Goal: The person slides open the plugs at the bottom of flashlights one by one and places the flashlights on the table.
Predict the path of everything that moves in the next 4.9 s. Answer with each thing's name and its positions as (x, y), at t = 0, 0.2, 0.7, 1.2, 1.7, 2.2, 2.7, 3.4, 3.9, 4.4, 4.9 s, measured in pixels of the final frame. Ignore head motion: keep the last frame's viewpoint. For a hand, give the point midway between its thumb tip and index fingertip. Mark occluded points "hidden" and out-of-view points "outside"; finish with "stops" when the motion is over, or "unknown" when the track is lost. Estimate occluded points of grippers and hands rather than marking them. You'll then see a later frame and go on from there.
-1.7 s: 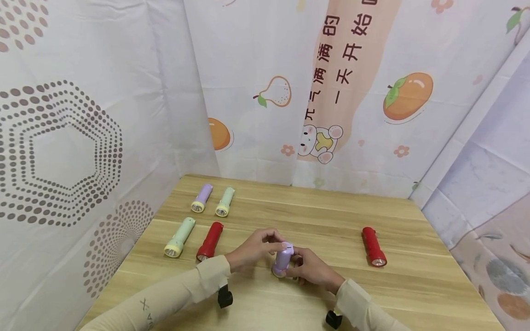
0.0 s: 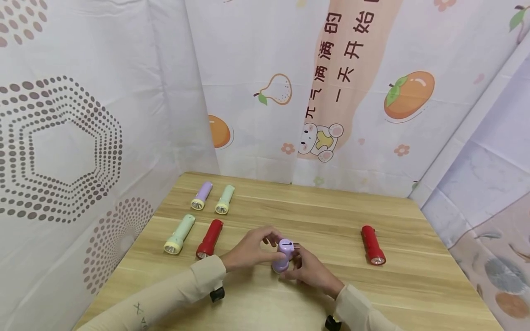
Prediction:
purple flashlight: (283, 255) (283, 255) (284, 253) (289, 246) (295, 244) (304, 240) (315, 238) (330, 237) (333, 237) (339, 236) (343, 239)
left hand: (284, 253) (284, 253) (286, 248) (290, 235) (295, 232) (303, 225) (314, 223) (326, 220) (329, 221) (334, 221) (339, 225)
right hand: (280, 266) (279, 267) (280, 268) (288, 263) (294, 263) (304, 260) (316, 258) (331, 255) (334, 255) (340, 254) (344, 257)

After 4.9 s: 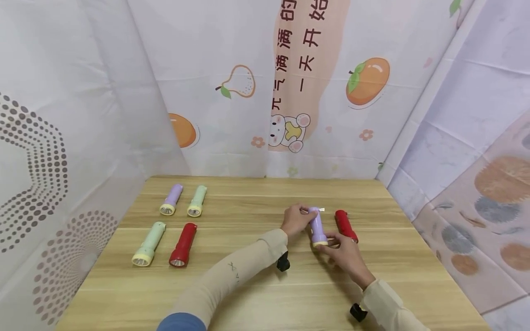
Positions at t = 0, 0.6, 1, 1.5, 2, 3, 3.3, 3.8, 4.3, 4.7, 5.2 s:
purple flashlight: (317, 227) (323, 227) (325, 227) (327, 228) (328, 228) (327, 226) (327, 232) stops
left hand: (313, 214) (318, 215) (321, 216) (323, 217) (323, 219) (296, 222) (283, 228) (274, 242) (259, 238) (233, 229) (201, 220)
right hand: (319, 245) (325, 242) (328, 241) (331, 239) (333, 238) (319, 234) (300, 240) (288, 250) (280, 252) (261, 251) (234, 255)

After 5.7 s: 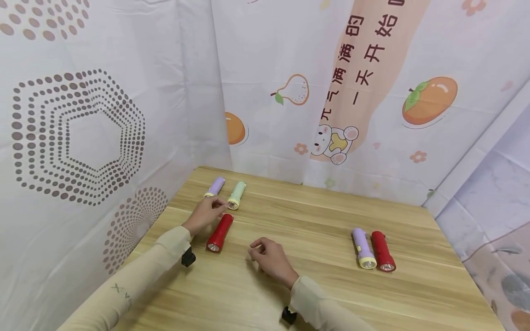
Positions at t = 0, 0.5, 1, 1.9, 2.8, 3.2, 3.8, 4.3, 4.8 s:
red flashlight: (220, 233) (220, 233) (220, 233) (221, 233) (228, 228) (240, 228) (263, 231) (277, 232) (290, 235)
left hand: (223, 208) (221, 211) (223, 215) (226, 221) (228, 214) (238, 213) (261, 216) (276, 218) (288, 220)
right hand: (246, 252) (231, 252) (216, 250) (212, 249) (223, 243) (238, 244) (261, 249) (276, 250) (288, 253)

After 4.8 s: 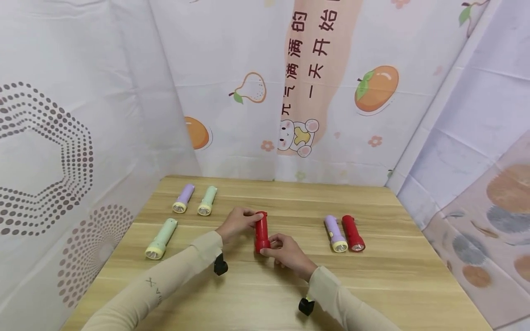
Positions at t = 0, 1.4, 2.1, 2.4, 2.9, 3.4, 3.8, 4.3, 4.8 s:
left hand: (259, 218) (262, 217) (264, 228) (266, 231) (265, 227) stops

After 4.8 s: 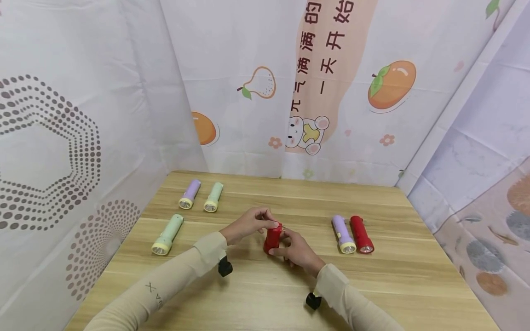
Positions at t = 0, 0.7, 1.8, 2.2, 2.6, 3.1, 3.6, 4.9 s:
red flashlight: (272, 239) (272, 239) (272, 239) (273, 236) (276, 233) (284, 232) (295, 232) (318, 233)
left hand: (274, 226) (274, 227) (274, 230) (272, 222) (275, 216) (284, 214) (294, 214) (315, 217)
right hand: (269, 247) (268, 247) (269, 248) (271, 250) (277, 249) (284, 249) (296, 248) (320, 248)

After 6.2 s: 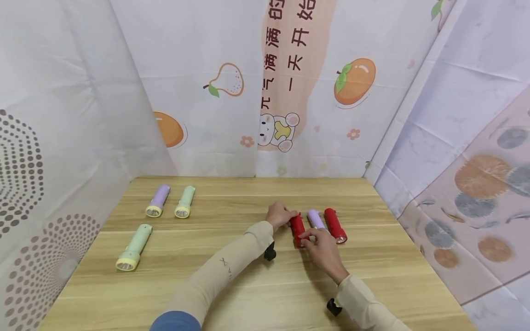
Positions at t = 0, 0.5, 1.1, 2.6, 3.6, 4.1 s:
left hand: (295, 218) (287, 216) (267, 226) (214, 223) (181, 194) (177, 187)
right hand: (300, 242) (299, 243) (281, 245) (244, 247) (207, 237) (196, 228)

